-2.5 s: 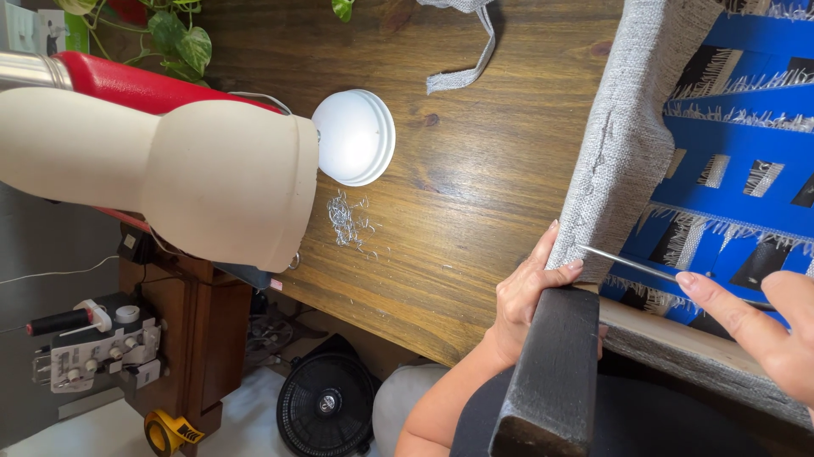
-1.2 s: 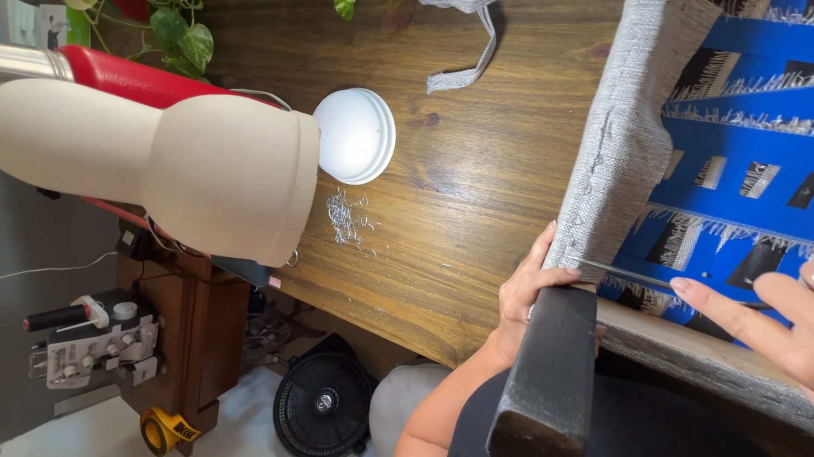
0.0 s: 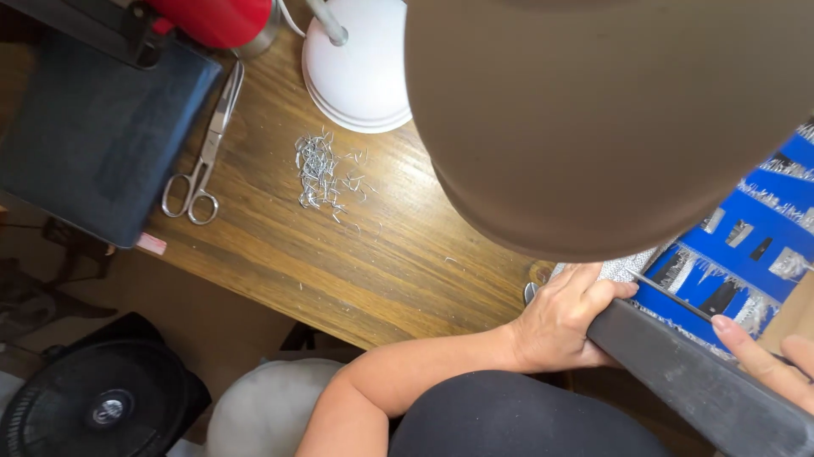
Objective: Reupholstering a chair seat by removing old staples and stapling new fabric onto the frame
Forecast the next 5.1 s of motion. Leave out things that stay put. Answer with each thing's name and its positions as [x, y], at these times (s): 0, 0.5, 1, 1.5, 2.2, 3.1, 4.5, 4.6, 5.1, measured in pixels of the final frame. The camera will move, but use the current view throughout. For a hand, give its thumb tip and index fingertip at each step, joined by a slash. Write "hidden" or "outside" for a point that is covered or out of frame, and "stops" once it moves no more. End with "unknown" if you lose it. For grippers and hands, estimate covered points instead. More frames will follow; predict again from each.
metal screwdriver with dark handle: hidden [701, 317] [704, 317] [707, 317] [704, 297] [690, 296] [711, 299] [717, 305] [647, 304]
left hand: [640, 359]/[628, 285] [648, 358]/[633, 294] [645, 353]/[632, 294] [635, 359]/[622, 294] [662, 401]/[643, 300] outside outside outside outside

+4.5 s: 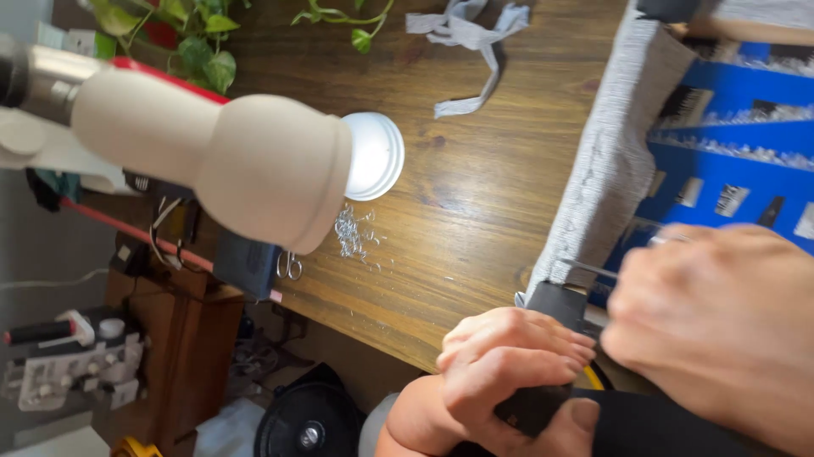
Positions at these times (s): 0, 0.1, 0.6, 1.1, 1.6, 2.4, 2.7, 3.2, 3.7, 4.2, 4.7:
metal screwdriver with dark handle: [608, 273] [625, 278] [632, 294] [635, 284] [624, 277] [627, 285] [632, 287] [629, 289] [627, 287] [607, 287] [627, 298]
left hand: [594, 408]/[572, 373] [600, 409]/[576, 370] [599, 417]/[570, 377] [594, 410]/[568, 374] [605, 409]/[575, 373] [605, 423]/[568, 386] [603, 428]/[569, 387] [612, 428]/[572, 385] [609, 429]/[573, 392] [604, 425]/[575, 389] [590, 420]/[557, 381]
right hand: [650, 326]/[678, 360] [635, 278]/[708, 298] [715, 335]/[645, 288] [727, 314]/[651, 276] [694, 298]/[627, 277] [694, 324]/[642, 285] [736, 295]/[657, 282] [673, 287]/[634, 279] [674, 297]/[632, 273] [666, 338]/[694, 376] [711, 350]/[646, 294]

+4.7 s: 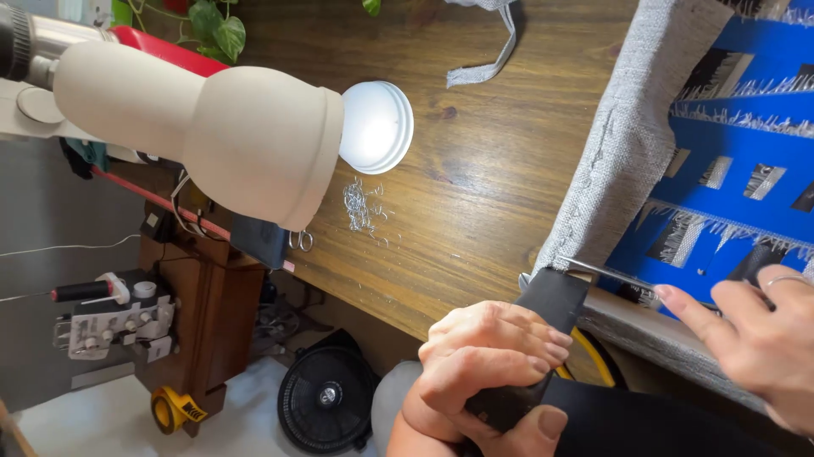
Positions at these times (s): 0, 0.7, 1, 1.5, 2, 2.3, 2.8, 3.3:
metal screwdriver with dark handle: [640, 283] [631, 282] [621, 276] [634, 293] [630, 286] [640, 288] [626, 291] [629, 285]
left hand: [565, 417]/[538, 373] [588, 427]/[559, 386] [558, 408]/[541, 371] [561, 424]/[535, 380] [559, 424]/[537, 382] [570, 429]/[548, 385] [557, 417]/[533, 375] [562, 430]/[529, 384]
right hand: [726, 341]/[660, 280] [698, 326]/[646, 286] [677, 318]/[679, 313] [729, 346]/[655, 293] [711, 325]/[647, 287] [728, 310]/[667, 275] [681, 323]/[636, 291] [723, 314]/[644, 282]

